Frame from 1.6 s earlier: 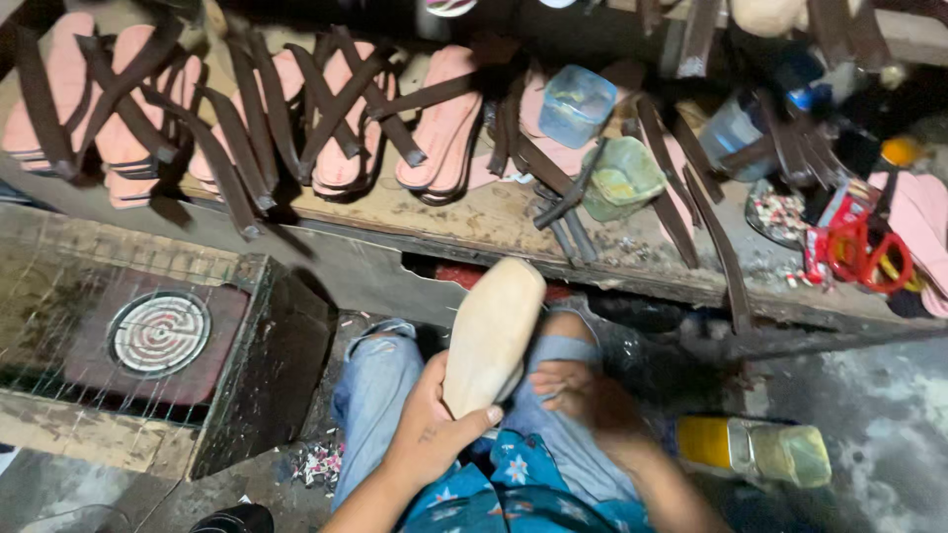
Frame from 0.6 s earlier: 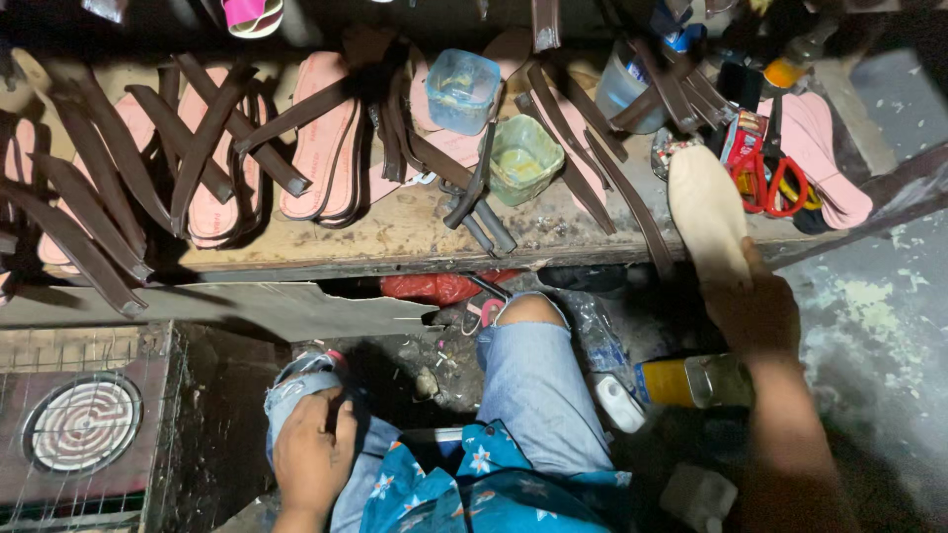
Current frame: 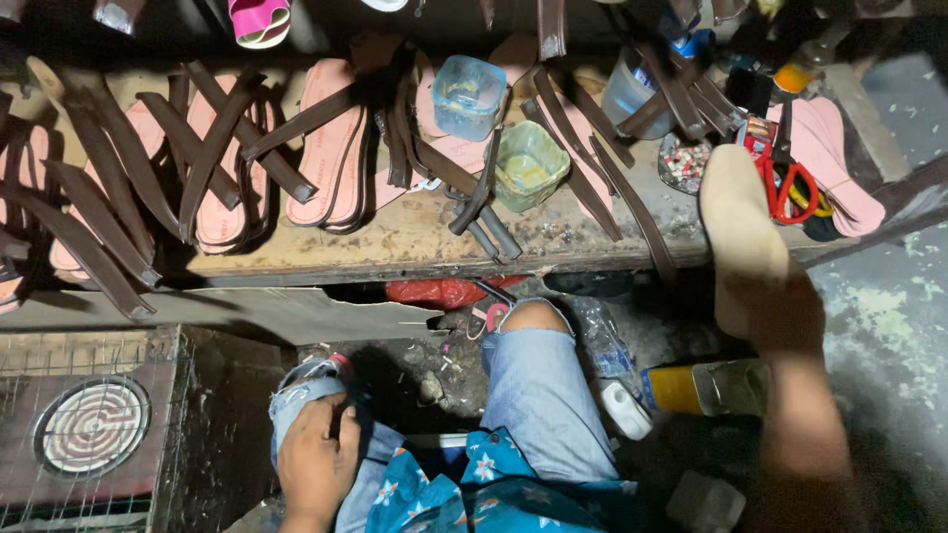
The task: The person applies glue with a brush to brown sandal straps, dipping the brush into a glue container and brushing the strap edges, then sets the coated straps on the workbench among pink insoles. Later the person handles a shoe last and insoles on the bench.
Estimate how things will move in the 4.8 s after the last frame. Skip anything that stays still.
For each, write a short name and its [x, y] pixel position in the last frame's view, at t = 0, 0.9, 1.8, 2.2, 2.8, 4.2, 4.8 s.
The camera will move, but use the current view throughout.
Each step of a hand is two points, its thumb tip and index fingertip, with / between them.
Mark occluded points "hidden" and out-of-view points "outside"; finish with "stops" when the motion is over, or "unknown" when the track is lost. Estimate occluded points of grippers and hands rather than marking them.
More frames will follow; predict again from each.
wooden shoe last: [742, 237] [803, 131] [747, 134] [747, 134] [747, 134] [747, 134] hidden
blue square plastic container: [468, 96] [468, 96] [468, 96] [474, 84] [553, 28] [463, 57] [463, 57]
pink insole with brown straps: [398, 126] [398, 126] [398, 126] [398, 126] [398, 126] [421, 91] [435, 95]
wooden-handled hammer: [456, 181] [456, 181] [456, 181] [456, 181] [456, 181] [481, 188] [482, 191]
left hand: [350, 411]/[342, 398] [353, 402]/[346, 392] [356, 377]/[326, 369] [354, 366]/[327, 360] [351, 367]/[325, 360] [355, 360]/[331, 352] [356, 358]/[334, 352]
right hand: [726, 276]/[753, 248] [783, 147]/[815, 137] [535, 121]/[539, 105] [494, 117]/[505, 106] [572, 27]/[588, 25] [441, 144]/[436, 86] [442, 150]/[457, 79]

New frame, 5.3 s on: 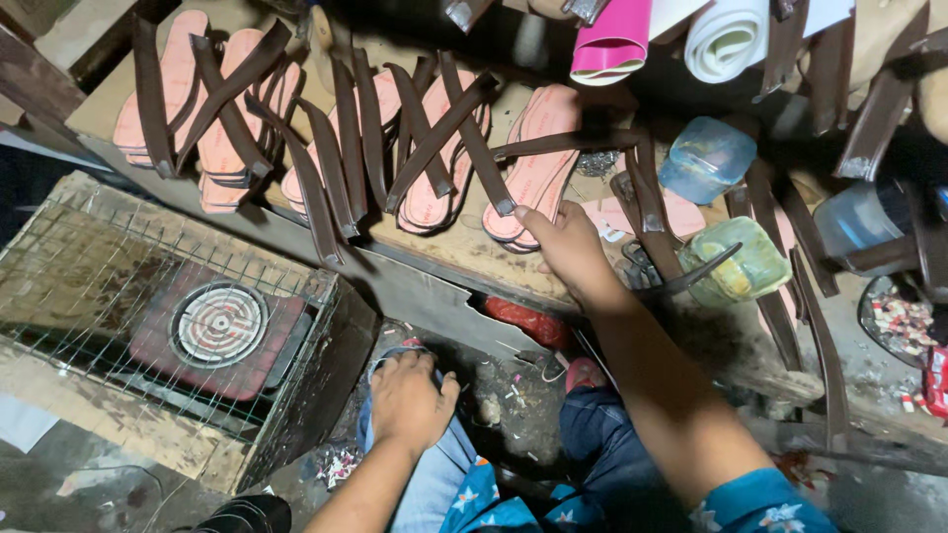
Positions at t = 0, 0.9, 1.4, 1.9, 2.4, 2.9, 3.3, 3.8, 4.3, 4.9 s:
pink insole with black marks: [630, 218] [630, 218] [630, 218] [630, 218] [624, 227] [614, 244] [618, 239] [621, 249] [628, 261] [642, 267]
stack of pink insoles with brown straps: [533, 166] [499, 166] [486, 164] [487, 167] [490, 181] stops
left hand: [452, 377]/[431, 359] [448, 378]/[429, 359] [446, 379]/[427, 360] [445, 380]/[425, 363] [444, 380]/[425, 363] [442, 382]/[423, 365] [440, 384]/[420, 366] [440, 384]/[420, 365] [437, 385]/[416, 367] [428, 385]/[410, 366]
right hand: [521, 213]/[534, 214] [494, 214]/[499, 200] [454, 221]/[512, 189] [489, 212]/[518, 190] [530, 284]/[541, 245] [570, 224]/[574, 197] [538, 238]/[542, 218] [557, 310]/[547, 277] [540, 307]/[553, 272] [540, 316]/[533, 280]

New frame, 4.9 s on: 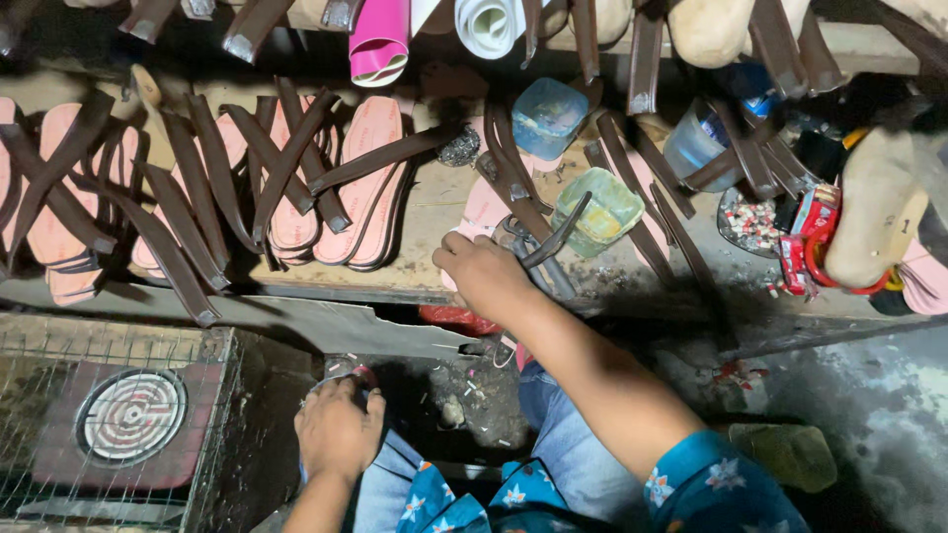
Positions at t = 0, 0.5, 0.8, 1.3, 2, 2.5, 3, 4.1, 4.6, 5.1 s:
pink insole with black marks: [481, 215] [501, 219] [555, 214] [599, 246] [455, 431] [449, 452] [430, 427] [485, 426] [451, 431] [424, 415]
left hand: [377, 394]/[356, 382] [374, 399]/[351, 390] [376, 398]/[352, 389] [381, 398]/[356, 386] [376, 433]/[378, 413] [357, 419]/[371, 415] [340, 414]/[349, 405] [389, 444]/[401, 428] [380, 448]/[386, 423] [362, 433]/[367, 411]
right hand: [461, 296]/[444, 264] [486, 273]/[479, 270] [613, 250]/[610, 250] [693, 322]/[702, 306] [580, 385]/[575, 363] [599, 344]/[594, 335] [568, 356]/[571, 354] [579, 367]/[569, 354] [536, 400]/[532, 384] [646, 279]/[661, 261]

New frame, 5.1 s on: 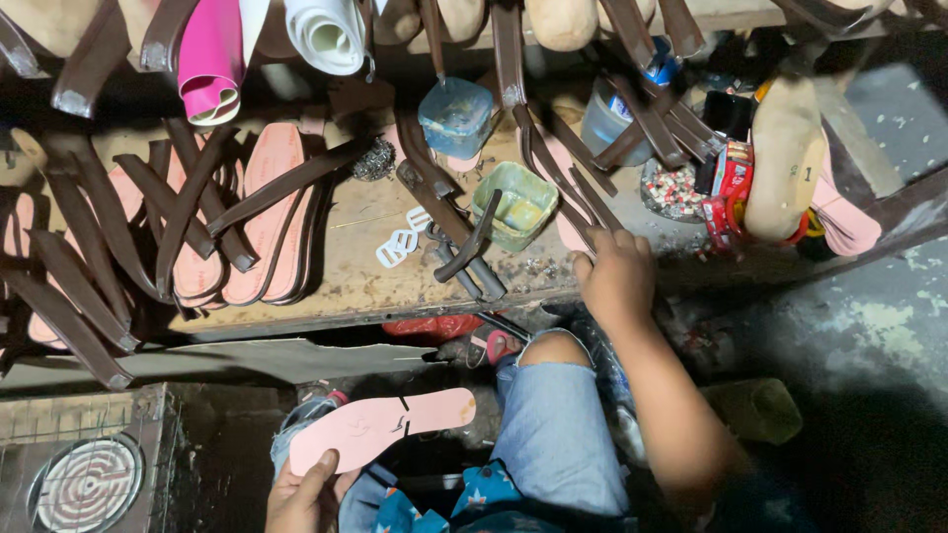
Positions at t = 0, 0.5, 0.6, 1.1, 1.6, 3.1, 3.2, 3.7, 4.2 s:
blue square plastic container: [456, 117] [456, 117] [456, 117] [458, 111] [489, 96] hidden hidden hidden hidden
green glue container: [514, 206] [514, 206] [514, 206] [514, 206] [514, 206] [514, 206] [514, 206] [523, 204] [533, 185]
pink insole with black marks: [382, 426] [399, 432] [397, 429] [412, 433] [403, 433] [382, 448] [383, 447] [389, 445] [390, 445]
left hand: [327, 454]/[331, 431] [334, 449]/[341, 427] [337, 448]/[342, 426] [350, 433]/[358, 412] [343, 440]/[350, 419] [319, 460]/[329, 440] [320, 458]/[330, 439] [324, 455]/[333, 435] [326, 453]/[337, 434]
right hand: [580, 256]/[592, 236] [573, 235]/[576, 227] [568, 216]/[570, 206] [467, 146]/[495, 83] [499, 142]/[529, 77] [603, 405]/[618, 414] [594, 362]/[603, 356] [515, 238]/[558, 164] [550, 230]/[526, 197]

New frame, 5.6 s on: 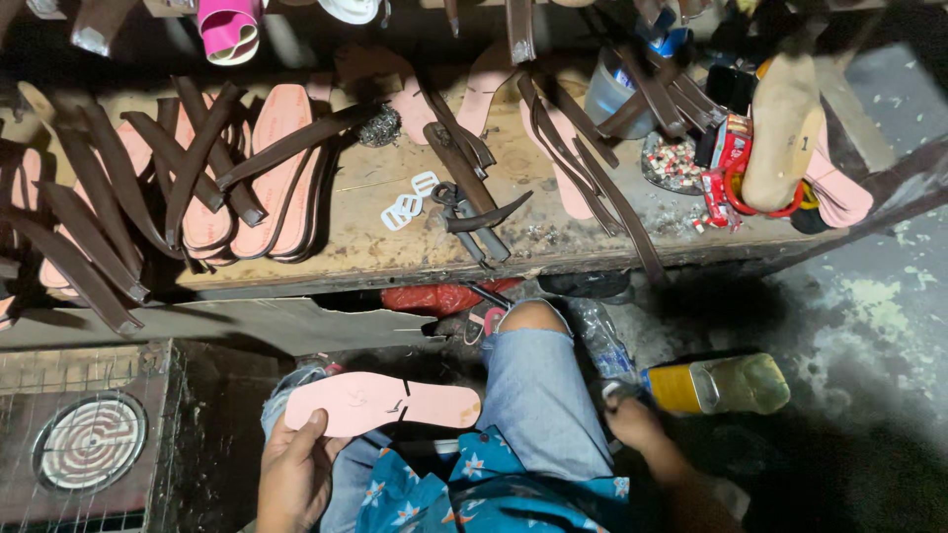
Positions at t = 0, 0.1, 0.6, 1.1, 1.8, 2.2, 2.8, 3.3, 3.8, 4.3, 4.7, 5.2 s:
pink insole with black marks: [382, 404] [382, 407] [353, 417] [351, 406] stops
bunch of brown straps: [659, 96] [659, 96] [659, 96] [657, 79] [663, 97] [669, 95] [540, 140] [541, 161] stops
left hand: [316, 412]/[324, 395] [316, 415]/[325, 399] [309, 400]/[277, 377] [313, 390]/[285, 367] [318, 387]/[292, 362] stops
right hand: [594, 404]/[604, 400] [591, 383]/[597, 382] [553, 242]/[556, 234] [624, 72]/[705, 32] [634, 77]/[709, 20] [636, 62]/outside [541, 172]/[543, 153] [627, 121]/[648, 98] [626, 145]/[632, 141] [619, 156]/[624, 152] [619, 152]/[618, 151] [628, 106]/[640, 110]

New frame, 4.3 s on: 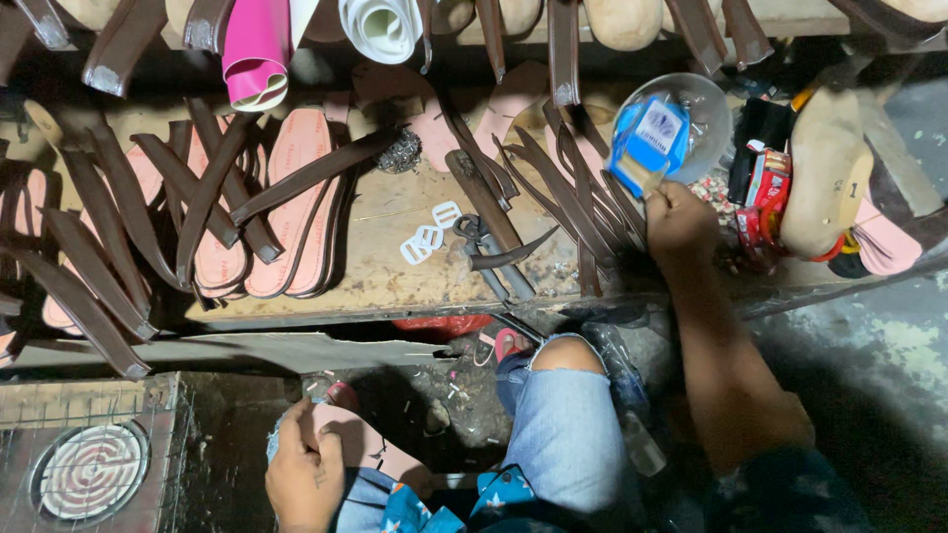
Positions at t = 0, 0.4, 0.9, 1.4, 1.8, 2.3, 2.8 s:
clear round tub with blue packet: [671, 130] [658, 125] [669, 115] [664, 115] [661, 118] stops
right hand: [651, 191]/[655, 186] [651, 187]/[649, 185] [662, 140]/[674, 143] [686, 91]/[713, 100] [656, 84]/[659, 117] [629, 134]/[662, 121] [603, 137]/[595, 113]

